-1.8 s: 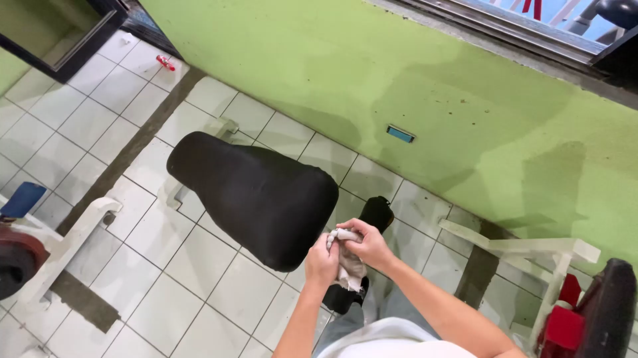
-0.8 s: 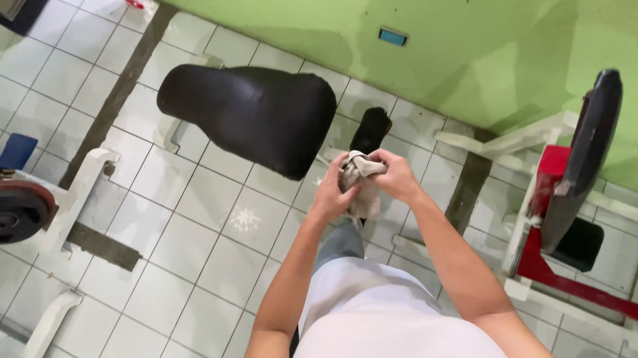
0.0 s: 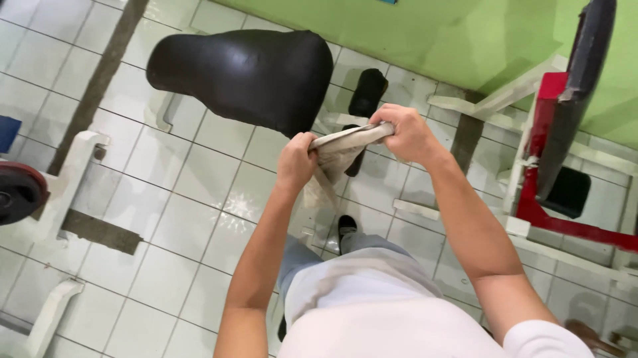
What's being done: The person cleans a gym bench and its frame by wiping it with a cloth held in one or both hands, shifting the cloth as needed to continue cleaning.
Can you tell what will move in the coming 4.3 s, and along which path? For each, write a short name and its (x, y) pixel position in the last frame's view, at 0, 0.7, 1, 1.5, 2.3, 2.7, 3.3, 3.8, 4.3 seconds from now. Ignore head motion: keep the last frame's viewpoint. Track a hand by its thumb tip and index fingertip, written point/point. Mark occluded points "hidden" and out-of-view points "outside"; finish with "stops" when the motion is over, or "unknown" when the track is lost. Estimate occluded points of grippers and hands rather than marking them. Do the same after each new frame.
off-white frayed cloth: (342, 147) (275, 158) (265, 144) (258, 135) (292, 133) (306, 136) (290, 137) (281, 118) (282, 127)
left hand: (316, 152)/(318, 144) (242, 138)/(241, 134) (241, 125)/(244, 119) (230, 104)/(238, 84) (267, 131)/(270, 109) (272, 128)/(277, 113) (258, 119)/(251, 121) (276, 120)/(274, 117) (272, 118)/(273, 109)
right hand: (383, 134)/(373, 125) (311, 178)/(307, 164) (276, 196)/(274, 178) (297, 133)/(313, 120) (320, 130)/(326, 126) (333, 142)/(344, 128) (324, 139)/(333, 134) (279, 132)/(289, 125) (306, 138)/(306, 118)

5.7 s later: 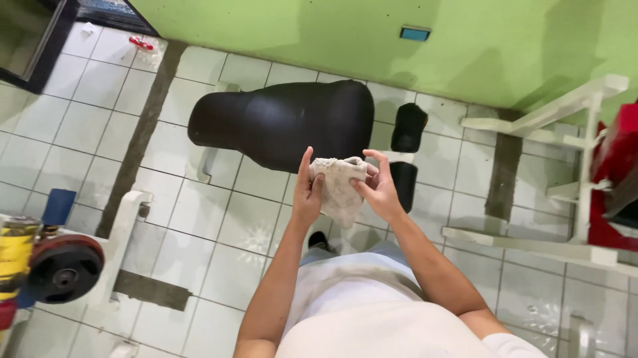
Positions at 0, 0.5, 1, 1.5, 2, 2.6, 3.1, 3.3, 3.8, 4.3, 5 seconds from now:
off-white frayed cloth: (340, 185) (329, 165) (334, 131) (336, 124) (335, 124) (338, 107) (329, 133) (332, 124) (331, 138) (334, 111) (337, 106)
left hand: (323, 176)/(312, 150) (322, 171)/(311, 141) (326, 132)/(320, 105) (320, 147)/(321, 134) (319, 123)/(316, 110) (319, 123)/(317, 110) (317, 120)/(318, 110) (317, 121)/(317, 110) (317, 121)/(318, 110) (315, 116)/(317, 105) (314, 110)/(315, 99)
right hand: (353, 182)/(364, 155) (334, 150)/(347, 134) (344, 117)/(355, 103) (323, 137)/(330, 121) (324, 124)/(331, 107) (326, 108)/(333, 90) (319, 135)/(326, 119) (320, 127)/(326, 109) (322, 138)/(327, 123) (325, 110)/(331, 95) (328, 106)/(334, 90)

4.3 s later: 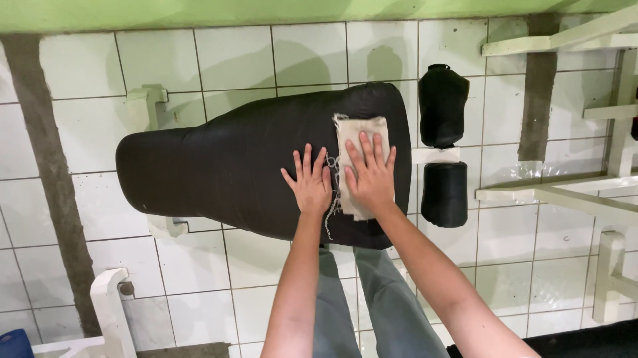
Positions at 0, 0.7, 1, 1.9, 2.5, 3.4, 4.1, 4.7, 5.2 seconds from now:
off-white frayed cloth: (363, 167) (364, 155) (365, 188) (360, 143) (362, 144) (366, 138) (363, 127) (352, 147) (371, 150)
left hand: (327, 167)/(322, 148) (320, 157)/(314, 135) (320, 156)/(314, 135) (319, 156)/(314, 136) (319, 157)/(314, 136) (317, 154)/(311, 132) (318, 154)/(312, 133) (327, 154)/(322, 135) (337, 175)/(328, 153)
right hand: (347, 166)/(349, 139) (348, 156)/(352, 128) (349, 188)/(353, 161) (339, 143)/(344, 112) (342, 146)/(349, 115) (343, 141)/(353, 108) (341, 129)/(351, 98) (333, 145)/(337, 114) (353, 148)/(361, 115)

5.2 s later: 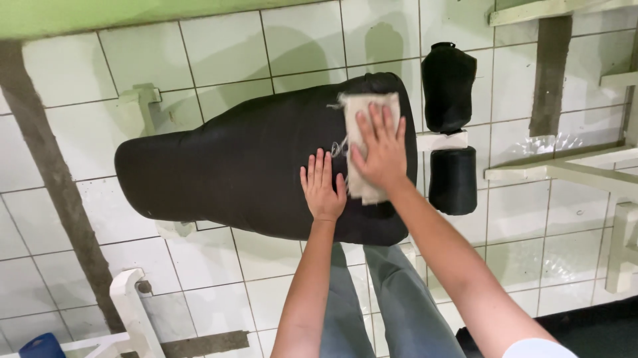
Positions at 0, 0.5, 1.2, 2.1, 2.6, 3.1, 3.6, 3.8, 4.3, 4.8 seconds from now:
off-white frayed cloth: (373, 147) (367, 179) (351, 185) (333, 181) (340, 164) (332, 137) (339, 179) (336, 169) (329, 180) (313, 137)
left hand: (339, 174)/(328, 153) (346, 168)/(341, 149) (352, 175)/(346, 156) (356, 182)/(343, 159) (364, 164)/(358, 135) (360, 134)/(349, 100) (362, 180)/(356, 152) (361, 168)/(353, 139) (353, 181)/(343, 154) (337, 131)/(323, 102)
right hand: (354, 146)/(360, 111) (352, 179)/(357, 151) (366, 179)/(361, 159) (377, 167)/(397, 148) (376, 167)/(382, 143) (376, 168)/(380, 143) (376, 168)/(379, 144) (377, 163)/(382, 139) (373, 137)/(377, 111) (370, 140)/(376, 113)

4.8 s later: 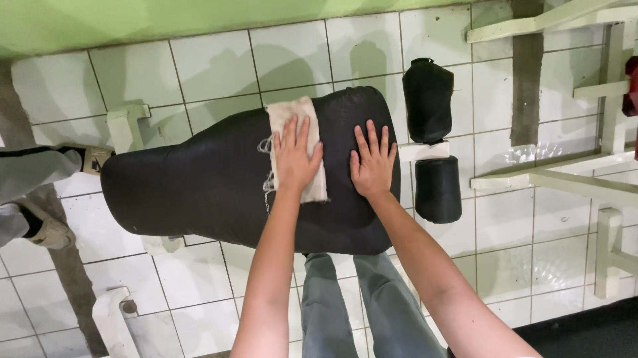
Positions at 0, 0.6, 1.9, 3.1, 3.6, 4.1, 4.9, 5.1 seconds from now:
off-white frayed cloth: (297, 150) (293, 202) (288, 170) (294, 226) (292, 203) (288, 210) (280, 188) (275, 173)
left hand: (320, 145)/(306, 117) (311, 205)/(306, 181) (316, 164)/(297, 136) (320, 223)/(301, 203) (317, 193)/(303, 171) (312, 209)/(302, 187) (304, 184)/(292, 159) (300, 170)/(289, 144)
right hand: (353, 152)/(357, 126) (353, 154)/(357, 127) (348, 177)/(356, 152) (335, 186)/(350, 158) (333, 200)/(332, 176) stops

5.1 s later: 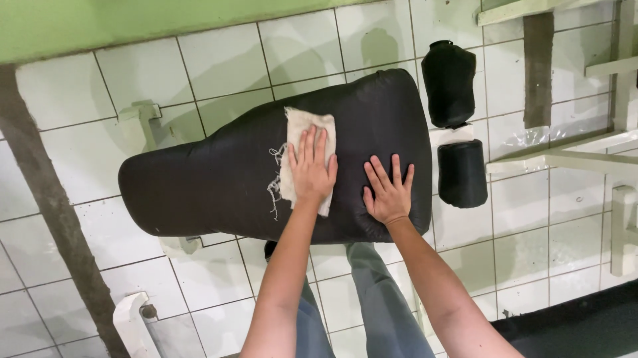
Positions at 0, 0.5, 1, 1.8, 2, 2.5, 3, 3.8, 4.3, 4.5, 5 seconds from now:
off-white frayed cloth: (308, 161) (303, 168) (298, 168) (288, 173) (272, 149) (279, 193) (263, 149) (260, 149) (283, 199) (282, 187) (286, 165)
left hand: (333, 156)/(322, 130) (329, 161)/(313, 137) (323, 160)/(307, 136) (312, 163)/(297, 141) (294, 137)/(279, 115) (300, 181)/(283, 163) (282, 132)/(267, 114) (281, 129)/(264, 110) (308, 191)/(290, 171) (312, 178)/(293, 157) (318, 153)/(296, 130)
right hand: (366, 187)/(367, 163) (361, 177)/(361, 154) (347, 153)/(349, 127) stops

